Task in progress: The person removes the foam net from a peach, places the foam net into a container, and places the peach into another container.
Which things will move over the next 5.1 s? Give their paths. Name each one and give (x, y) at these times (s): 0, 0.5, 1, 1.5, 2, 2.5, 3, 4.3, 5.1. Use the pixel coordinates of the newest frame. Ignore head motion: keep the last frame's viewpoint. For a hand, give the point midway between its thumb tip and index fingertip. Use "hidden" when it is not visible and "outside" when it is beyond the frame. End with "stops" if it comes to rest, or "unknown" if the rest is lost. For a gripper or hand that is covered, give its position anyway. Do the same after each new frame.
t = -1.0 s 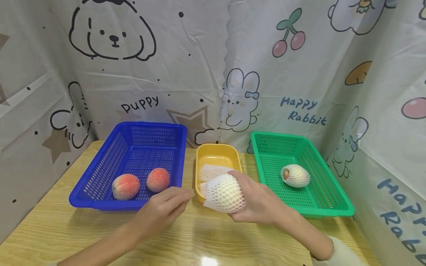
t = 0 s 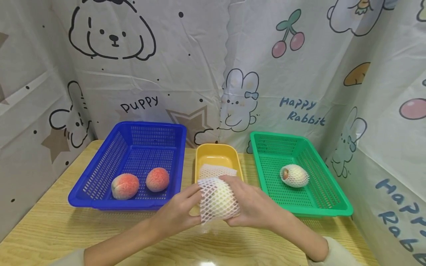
pale yellow peach: (221, 199) (217, 201) (211, 199) (202, 191) (193, 186) (184, 181) (175, 180) (162, 179) (160, 179)
white foam net: (218, 199) (216, 200) (212, 197) (209, 187) (208, 180) (211, 169) (210, 164) (207, 158) (209, 152)
left hand: (206, 202) (209, 203) (204, 200) (196, 192) (191, 186) (181, 183) (173, 181) (162, 179) (160, 179)
right hand: (217, 196) (216, 197) (210, 194) (210, 187) (213, 178) (214, 164) (216, 159) (215, 153) (217, 151)

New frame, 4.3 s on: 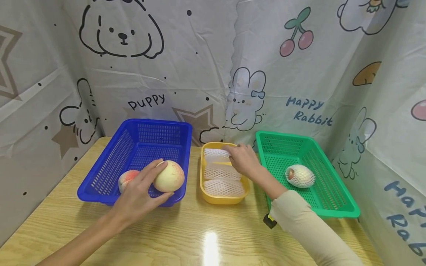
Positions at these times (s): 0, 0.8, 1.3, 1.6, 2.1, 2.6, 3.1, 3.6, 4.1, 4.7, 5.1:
pale yellow peach: (168, 177) (167, 176) (164, 174) (161, 172) (155, 167) (152, 163) (151, 161) stops
left hand: (169, 177) (167, 176) (164, 174) (161, 173) (153, 168) (150, 165) (148, 162) (150, 161) stops
right hand: (221, 151) (223, 149) (218, 159) (214, 163) (217, 165) (215, 160) (211, 155) (198, 162) (186, 174) (176, 188) (174, 192)

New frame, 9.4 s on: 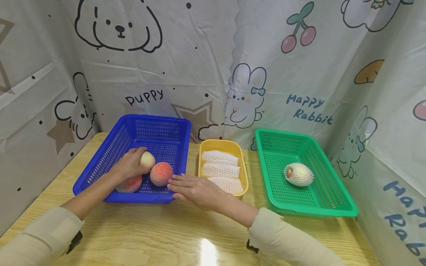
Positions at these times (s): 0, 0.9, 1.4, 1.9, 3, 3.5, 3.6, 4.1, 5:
left hand: (147, 158) (143, 156) (141, 155) (140, 153) (160, 150) (174, 155) (177, 157) (191, 164) (220, 177)
right hand: (170, 190) (170, 190) (169, 190) (169, 190) (185, 175) (198, 168) (200, 167) (216, 160) (246, 159)

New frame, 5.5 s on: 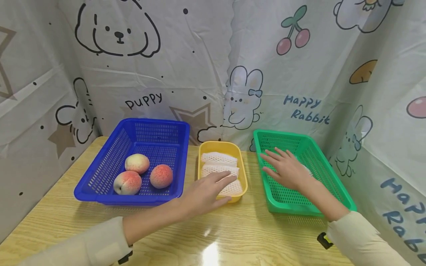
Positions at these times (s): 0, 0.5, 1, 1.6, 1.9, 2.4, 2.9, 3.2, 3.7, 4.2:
peach wrapped in white foam net: (306, 171) (306, 171) (306, 171) (295, 172) stops
left hand: (229, 186) (240, 192) (249, 200) (261, 207) (265, 209) (270, 210) (272, 210) (275, 208) stops
right hand: (256, 162) (267, 167) (277, 171) (287, 171) (288, 173) (289, 173) (288, 172) stops

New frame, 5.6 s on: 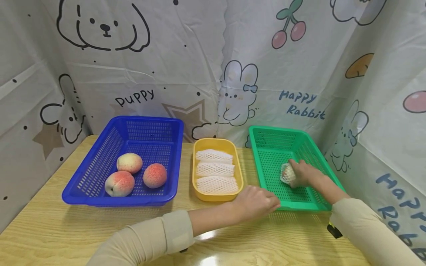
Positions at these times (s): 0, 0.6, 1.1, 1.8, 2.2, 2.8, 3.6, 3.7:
peach wrapped in white foam net: (291, 174) (292, 165) (291, 158) (280, 157) (275, 159) (267, 160) (258, 165) (257, 166)
left hand: (272, 202) (271, 202) (271, 202) (270, 203) (269, 202) (255, 190) (229, 185) (226, 185)
right hand: (283, 171) (285, 163) (284, 158) (273, 157) (269, 158) (262, 160) (252, 164) (251, 165)

